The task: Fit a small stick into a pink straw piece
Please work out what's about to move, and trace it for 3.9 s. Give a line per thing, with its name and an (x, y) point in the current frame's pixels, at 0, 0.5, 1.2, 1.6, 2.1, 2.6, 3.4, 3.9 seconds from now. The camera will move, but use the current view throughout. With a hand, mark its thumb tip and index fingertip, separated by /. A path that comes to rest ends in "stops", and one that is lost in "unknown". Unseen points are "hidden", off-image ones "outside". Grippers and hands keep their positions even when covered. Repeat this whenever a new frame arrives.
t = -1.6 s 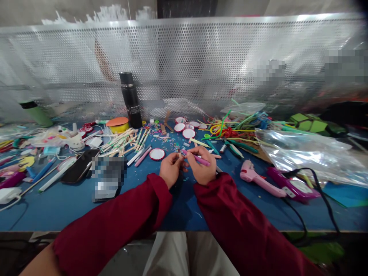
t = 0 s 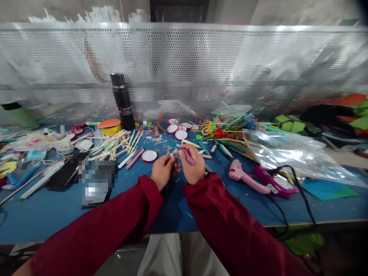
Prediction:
left hand: (178, 157)/(178, 161) (180, 159)/(179, 162) (102, 191)/(100, 177) (104, 188)/(102, 178) (78, 192)/(89, 174) (95, 172)/(98, 167) (77, 183)/(86, 168) (86, 186)/(87, 180)

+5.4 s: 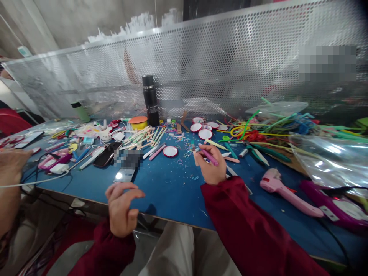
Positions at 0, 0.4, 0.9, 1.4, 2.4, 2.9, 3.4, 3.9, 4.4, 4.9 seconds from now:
small wooden stick: (196, 159) (194, 158) (191, 156) (187, 158) stops
left hand: (145, 203)/(149, 197) (187, 178)/(186, 172) (196, 160)/(196, 164) (194, 160)/(192, 161) stops
right hand: (196, 152)/(199, 147) (195, 153)/(199, 148) (191, 154)/(196, 149) (203, 150)/(200, 148) (196, 153)/(195, 156) stops

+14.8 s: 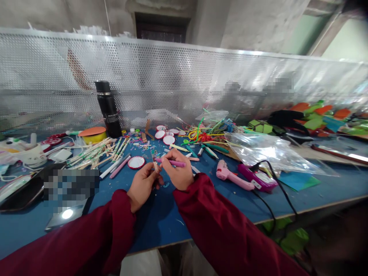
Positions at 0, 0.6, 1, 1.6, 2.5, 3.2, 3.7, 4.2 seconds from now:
pink pen-like tube: (171, 163) (172, 162) (175, 155) (174, 160) (171, 160) (175, 161) (175, 160) (180, 164)
left hand: (162, 167)/(161, 171) (162, 167)/(161, 171) (162, 168)/(161, 170) (163, 168)/(161, 171) (163, 167)/(162, 172) (166, 170)/(162, 176) (166, 171)/(162, 174) (168, 173)/(163, 174)
right hand: (164, 157)/(164, 162) (164, 157)/(165, 162) (168, 152)/(167, 152) (164, 154)/(167, 164) (164, 155)/(166, 165) (167, 157)/(166, 163) (164, 156)/(163, 153) (170, 157)/(171, 151)

